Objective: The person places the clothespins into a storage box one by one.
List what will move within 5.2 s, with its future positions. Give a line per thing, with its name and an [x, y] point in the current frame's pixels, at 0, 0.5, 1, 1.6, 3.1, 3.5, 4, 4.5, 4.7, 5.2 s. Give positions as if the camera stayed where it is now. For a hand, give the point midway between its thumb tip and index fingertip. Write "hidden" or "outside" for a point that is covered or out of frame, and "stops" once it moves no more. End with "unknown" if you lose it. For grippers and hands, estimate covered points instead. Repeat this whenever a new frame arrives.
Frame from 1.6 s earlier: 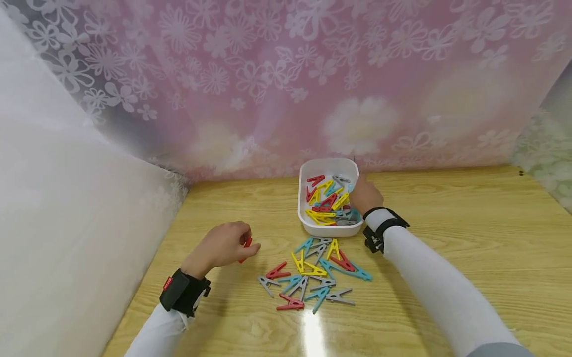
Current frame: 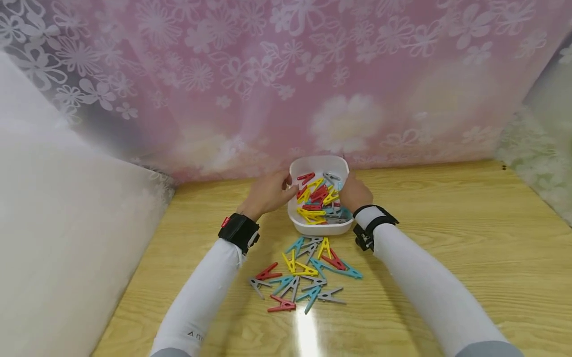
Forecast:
red clothespin: [267, 273] [267, 273] [267, 273] [270, 262] [302, 174] hidden hidden hidden hidden hidden
left hand: [298, 188] [274, 238] [276, 270] [277, 268] [312, 178] [297, 186] [269, 258] [269, 284] stops

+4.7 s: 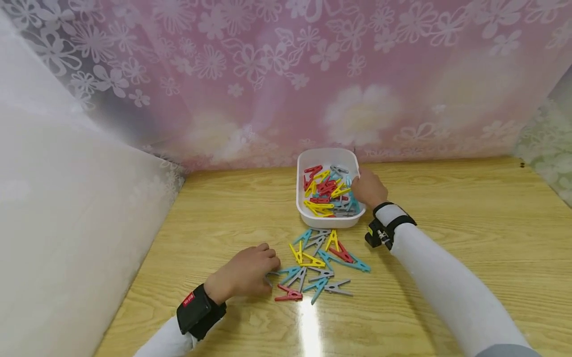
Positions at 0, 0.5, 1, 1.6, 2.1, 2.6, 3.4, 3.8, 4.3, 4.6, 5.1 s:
grey clothespin: [270, 277] [269, 277] [266, 276] [268, 272] [262, 253] [258, 199] hidden hidden hidden hidden hidden
left hand: [277, 278] [276, 277] [275, 278] [275, 276] [271, 257] [267, 203] [324, 165] [305, 180] [286, 242] [284, 268] [284, 271]

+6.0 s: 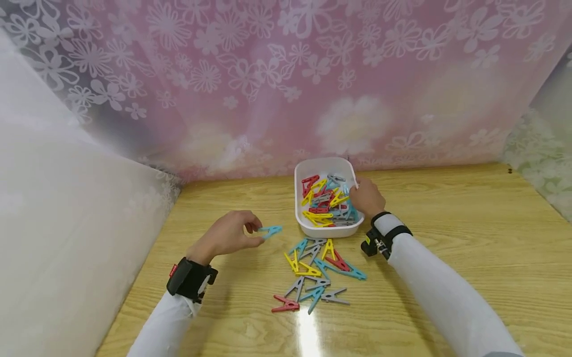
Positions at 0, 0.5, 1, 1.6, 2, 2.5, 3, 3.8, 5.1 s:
blue clothespin: [271, 231] [304, 195] [318, 181] hidden hidden hidden hidden hidden hidden
yellow clothespin: [293, 262] [293, 262] [293, 262] [293, 262] [293, 262] [293, 260] [293, 262] [285, 232] [322, 164]
left hand: [268, 235] [300, 200] [316, 186] [300, 199] [290, 239] [296, 254] [291, 262] [282, 237] [321, 171]

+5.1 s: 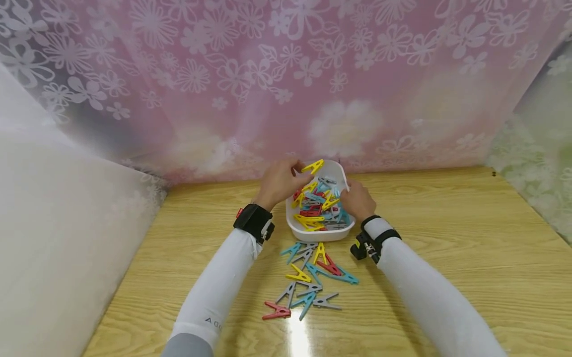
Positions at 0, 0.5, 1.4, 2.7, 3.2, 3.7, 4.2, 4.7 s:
blue clothespin: [292, 250] [292, 250] [292, 250] [277, 227] [294, 201] [308, 180] hidden hidden
left hand: [312, 175] [306, 174] [288, 253] [274, 235] [292, 208] [307, 190] [305, 181] [292, 219]

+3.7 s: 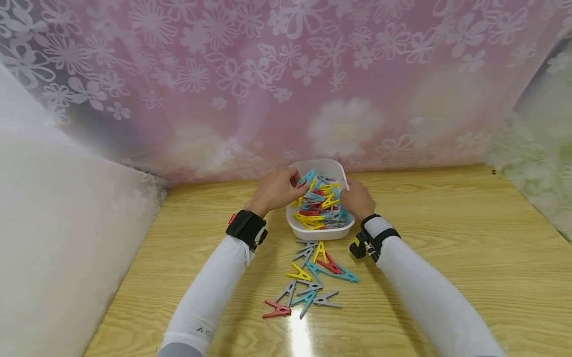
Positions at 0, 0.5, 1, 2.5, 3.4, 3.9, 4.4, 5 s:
yellow clothespin: [300, 274] [300, 274] [300, 274] [300, 273] [288, 222] [307, 191] [310, 182] hidden
left hand: [307, 188] [305, 180] [292, 217] [295, 272] [283, 227] [304, 199] [309, 186] [295, 193]

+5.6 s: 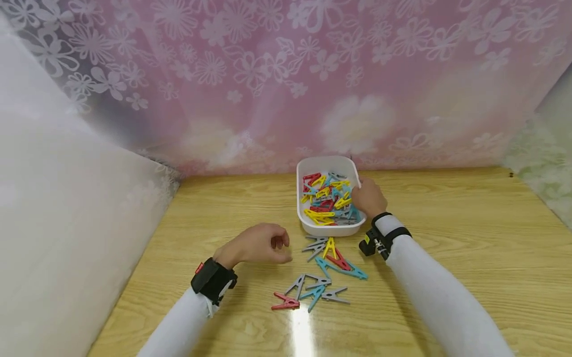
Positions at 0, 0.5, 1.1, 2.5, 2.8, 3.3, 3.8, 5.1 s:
red clothespin: [286, 302] [286, 302] [287, 299] [308, 203] [314, 195] [324, 192] hidden hidden
left hand: [293, 252] [287, 295] [282, 303] [308, 209] [314, 200] [324, 178] [313, 188] [293, 288]

